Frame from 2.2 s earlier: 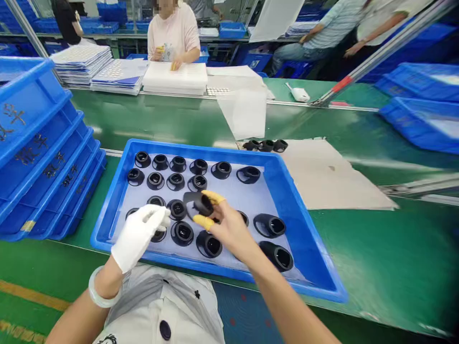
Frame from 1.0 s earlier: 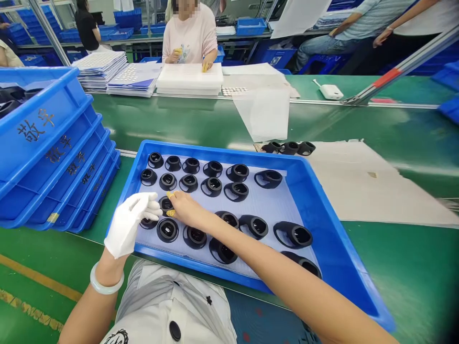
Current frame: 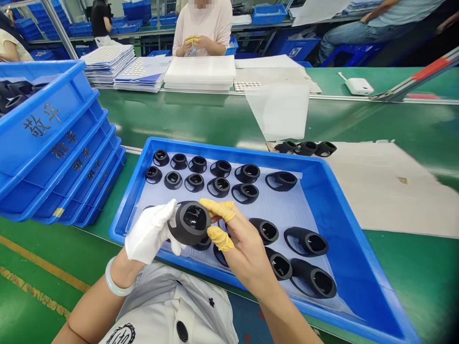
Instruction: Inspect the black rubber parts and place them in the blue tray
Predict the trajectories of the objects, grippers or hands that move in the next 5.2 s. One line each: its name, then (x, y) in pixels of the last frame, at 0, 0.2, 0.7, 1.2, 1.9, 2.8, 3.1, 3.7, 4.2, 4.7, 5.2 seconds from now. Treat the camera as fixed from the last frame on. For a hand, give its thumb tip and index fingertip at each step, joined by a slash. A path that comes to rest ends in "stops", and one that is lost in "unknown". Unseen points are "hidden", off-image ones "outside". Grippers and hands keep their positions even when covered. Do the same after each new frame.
black rubber part: (190, 222) (195, 221) (190, 230) (187, 231) (201, 227) (191, 236) (190, 232) (183, 226) (234, 214) (280, 203) (278, 203)
black rubber part: (197, 212) (197, 212) (197, 212) (197, 212) (197, 212) (197, 212) (197, 212) (197, 212) (197, 212) (197, 212) (183, 212)
left hand: (176, 201)/(184, 231) (179, 207)/(184, 226) (173, 210)/(185, 209) (186, 221)/(181, 235) (177, 201)/(190, 217) (175, 214)/(185, 210) (175, 212)/(183, 208) (176, 206)/(180, 217) (179, 204)/(183, 205) (168, 200)/(172, 200) (138, 189)/(145, 187)
right hand: (207, 226)/(199, 203) (206, 226)/(192, 207) (190, 247)/(195, 235) (211, 229)/(189, 253) (187, 229)/(188, 245) (212, 231)/(198, 227) (207, 232)/(197, 238) (206, 224)/(199, 221) (225, 220)/(236, 197) (279, 208)/(289, 199) (191, 205)/(189, 193)

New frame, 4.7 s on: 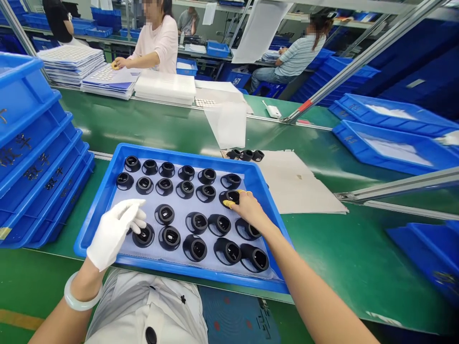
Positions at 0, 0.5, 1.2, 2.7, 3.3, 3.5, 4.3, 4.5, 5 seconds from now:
black rubber part: (164, 214) (154, 213) (156, 206) (152, 226) (156, 231) (158, 222) (164, 219) (166, 219) (170, 231)
left hand: (138, 204)/(143, 204) (107, 195)/(115, 193) (131, 218)/(134, 216) (138, 210)/(150, 202) (154, 219)/(156, 229) (148, 213)/(150, 217) (170, 231)/(160, 216) (165, 222)/(159, 230) (150, 225)/(156, 228)
right hand: (231, 203)/(237, 195) (161, 207)/(159, 196) (163, 217)/(164, 187) (163, 242)/(167, 227) (172, 223)/(165, 239) (173, 216)/(168, 228) (158, 233)/(160, 242) (156, 230)/(157, 243) (182, 231)/(178, 214)

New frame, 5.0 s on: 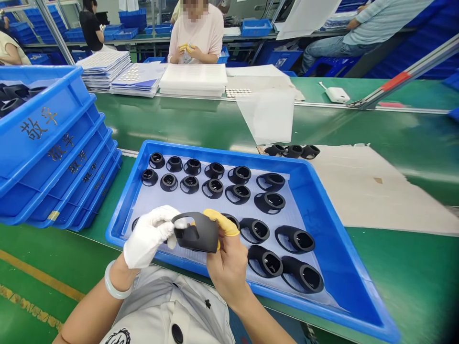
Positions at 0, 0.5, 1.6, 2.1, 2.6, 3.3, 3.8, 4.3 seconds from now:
black rubber part: (196, 231) (183, 211) (144, 198) stops
black rubber part: (231, 223) (231, 223) (231, 223) (219, 220) (164, 212) (172, 224) (172, 230) (173, 215)
left hand: (176, 223)/(182, 227) (164, 204)/(163, 221) (117, 193)/(125, 193) (149, 196)/(157, 198) (163, 202)/(167, 211) (165, 211)/(175, 211) (173, 215)/(176, 216) (166, 209)/(171, 209)
right hand: (210, 233)/(207, 215) (208, 212)/(204, 193) (161, 205)/(157, 189) (221, 222)/(218, 210) (166, 225)/(177, 190) (179, 237)/(183, 212) (186, 217)/(188, 242) (187, 210)/(183, 216)

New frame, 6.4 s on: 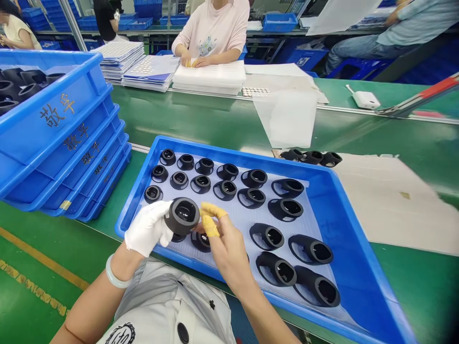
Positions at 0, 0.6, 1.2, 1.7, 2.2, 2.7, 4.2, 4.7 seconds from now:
black rubber part: (182, 216) (178, 202) stops
black rubber part: (266, 237) (266, 237) (246, 229) (227, 222) (199, 223) (199, 229) (200, 222) (212, 236)
left hand: (172, 202)/(172, 217) (148, 202)/(153, 202) (158, 201)/(161, 200) (208, 223)/(205, 213) (188, 210)/(192, 222) (181, 221)/(198, 209) (181, 203)/(200, 220) (194, 225)/(206, 226)
right hand: (203, 218)/(199, 210) (184, 208)/(185, 191) (237, 225)/(238, 208) (219, 228)/(228, 202) (200, 235)/(205, 203) (205, 239)/(207, 204) (203, 222)/(203, 239) (218, 229)/(213, 238)

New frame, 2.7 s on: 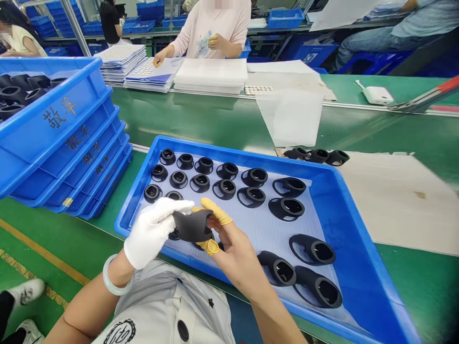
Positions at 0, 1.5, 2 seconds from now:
black rubber part: (193, 225) (195, 218) (206, 231)
left hand: (176, 217)/(192, 206) (178, 200)/(196, 216) (188, 221)/(200, 222)
right hand: (200, 235)/(202, 201) (198, 218)/(198, 235) (213, 225)/(208, 234)

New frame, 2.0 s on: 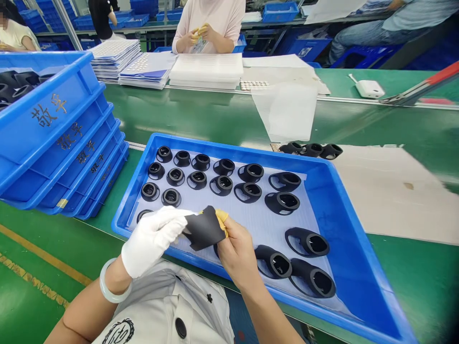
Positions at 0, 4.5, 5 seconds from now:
black rubber part: (203, 228) hidden (188, 216)

